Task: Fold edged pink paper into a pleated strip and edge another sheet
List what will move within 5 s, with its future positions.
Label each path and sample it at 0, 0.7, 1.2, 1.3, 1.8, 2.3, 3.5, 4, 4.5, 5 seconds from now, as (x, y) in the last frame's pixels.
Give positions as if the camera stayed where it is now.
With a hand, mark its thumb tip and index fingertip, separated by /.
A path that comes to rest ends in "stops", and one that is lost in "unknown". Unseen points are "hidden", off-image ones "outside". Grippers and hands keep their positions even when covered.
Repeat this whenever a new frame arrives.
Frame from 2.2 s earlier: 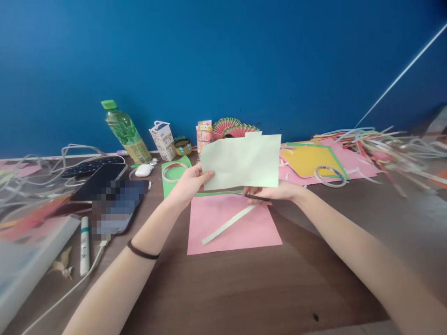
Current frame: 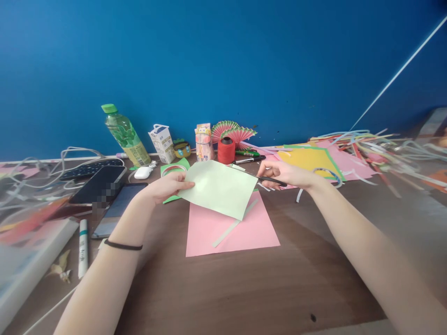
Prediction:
light green paper sheet: (219, 189) (218, 188) (218, 189) (217, 190) (190, 155) (184, 158) (252, 152) (268, 162) (273, 163) (273, 163)
black scissors: (263, 179) (262, 178) (261, 178) (261, 177) (250, 194) (265, 177) (272, 181) stops
left hand: (198, 186)/(197, 185) (197, 185)/(195, 186) (197, 186)/(194, 187) (196, 187)/(194, 186) (173, 169)/(175, 160) (171, 169)/(170, 159) (200, 172)/(201, 168) (185, 189)/(181, 187) (214, 190)/(221, 189) (219, 198)/(224, 194)
right hand: (261, 181)/(263, 177) (260, 181)/(263, 177) (260, 182)/(263, 177) (261, 180)/(263, 176) (257, 202)/(255, 194) (267, 182)/(261, 176) (275, 162)/(267, 158) (278, 166)/(273, 161) (240, 208)/(245, 205) (243, 195)/(245, 196)

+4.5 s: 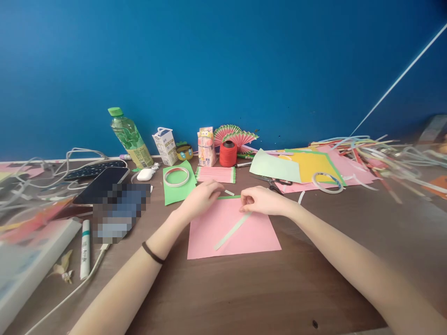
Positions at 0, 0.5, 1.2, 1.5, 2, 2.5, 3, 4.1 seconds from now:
long light green paper strip: (236, 226) (236, 226) (236, 226) (236, 226) (236, 226) (232, 209) (231, 204) (230, 206)
small light green paper scrap: (230, 193) (230, 193) (227, 194) (227, 194) (224, 193) (220, 192) hidden hidden
left hand: (217, 193)/(223, 192) (221, 200)/(226, 197) (222, 200)/(220, 198) (222, 197)/(222, 197) (219, 194)/(220, 198) (215, 191)/(214, 196) (201, 201)/(198, 209) (201, 207)/(201, 207)
right hand: (241, 211)/(247, 208) (245, 198)/(246, 199) (230, 193)/(228, 193) (230, 191)/(229, 191) (231, 196)/(233, 193) (235, 212)/(250, 209) (235, 205)/(252, 207) (232, 206)/(245, 207)

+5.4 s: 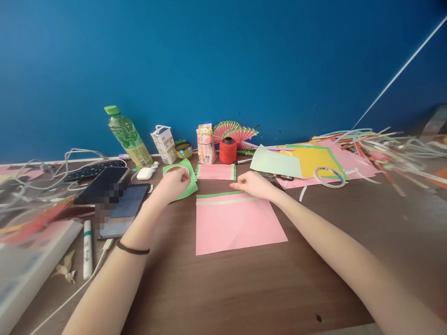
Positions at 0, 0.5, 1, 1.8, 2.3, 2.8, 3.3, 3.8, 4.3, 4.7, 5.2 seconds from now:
white double-sided tape roll: (176, 171) (176, 174) (194, 163) (219, 176) (219, 173) (218, 174) (218, 174) (221, 179) (217, 188) (218, 190) (221, 188)
left hand: (187, 181)/(188, 183) (175, 185)/(180, 182) (196, 167)/(195, 165) (219, 183)/(220, 176) (223, 182)/(220, 174) (224, 181)/(220, 176) (224, 181)/(219, 176) (229, 181)/(228, 174) (228, 178)/(221, 178) (226, 177)/(224, 181) (224, 182)/(223, 183)
right hand: (231, 186)/(247, 190) (238, 172)/(248, 183) (238, 165)/(245, 178) (232, 172)/(223, 165) (230, 178)/(222, 177) (229, 178)/(221, 172) (227, 180)/(220, 169) (229, 177)/(227, 180) (233, 172)/(229, 163) (230, 177)/(227, 181) (230, 180)/(225, 185)

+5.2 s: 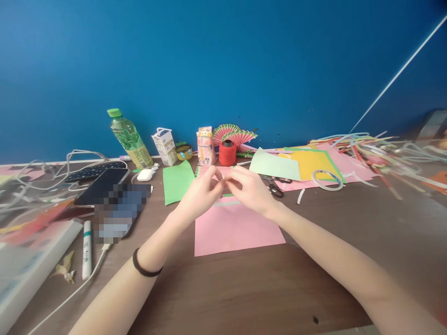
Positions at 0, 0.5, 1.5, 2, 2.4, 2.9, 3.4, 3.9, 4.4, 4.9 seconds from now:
white double-sided tape roll: (220, 189) (221, 196) (221, 183) (221, 183) (219, 183) (217, 186) (212, 179) stops
left hand: (223, 184)/(222, 184) (224, 180)/(221, 184) (226, 180)/(215, 161) (224, 182)/(214, 174) (221, 185)/(212, 178) (218, 178)/(208, 175) (216, 182)/(205, 174) (218, 185)/(212, 179) (215, 185)/(216, 172) (214, 184)/(214, 169)

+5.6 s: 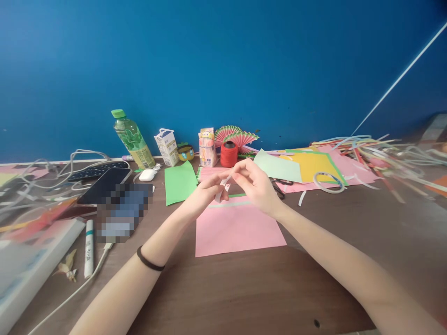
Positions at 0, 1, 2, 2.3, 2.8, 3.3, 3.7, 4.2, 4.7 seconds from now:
white double-sided tape roll: (223, 189) (193, 169) (168, 187) stops
short piece of white tape: hidden (223, 177) (216, 187) (220, 186) (220, 187) (216, 186) (212, 187) (212, 195) (206, 198)
left hand: (224, 188)/(234, 173) (193, 177)/(197, 160) (201, 200)/(202, 202) (203, 206)/(203, 206) (203, 206)/(203, 206) (213, 193)/(210, 197) (207, 192)/(204, 198) (203, 199)/(201, 204) (201, 198)/(204, 196)
right hand: (234, 174)/(234, 176) (236, 170)/(233, 171) (231, 185)/(224, 181) (233, 183)/(227, 181) (233, 184)/(228, 181) (230, 186)/(222, 183) (227, 192)/(218, 188) (219, 190)/(222, 199) (211, 196)/(218, 201)

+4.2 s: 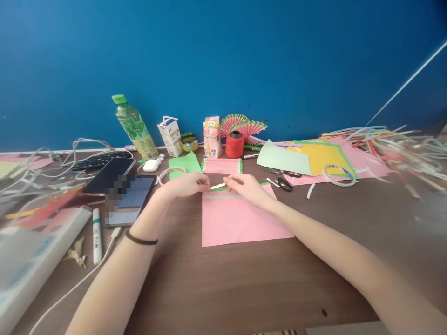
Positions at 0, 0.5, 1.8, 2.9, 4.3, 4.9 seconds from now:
short piece of white tape: (218, 186) (212, 188) (214, 196) stops
left hand: (209, 189)/(207, 194) (206, 188)/(209, 186) (206, 199)/(205, 201) stops
right hand: (225, 181)/(228, 189) (217, 186)/(224, 192) (219, 195)/(225, 199) stops

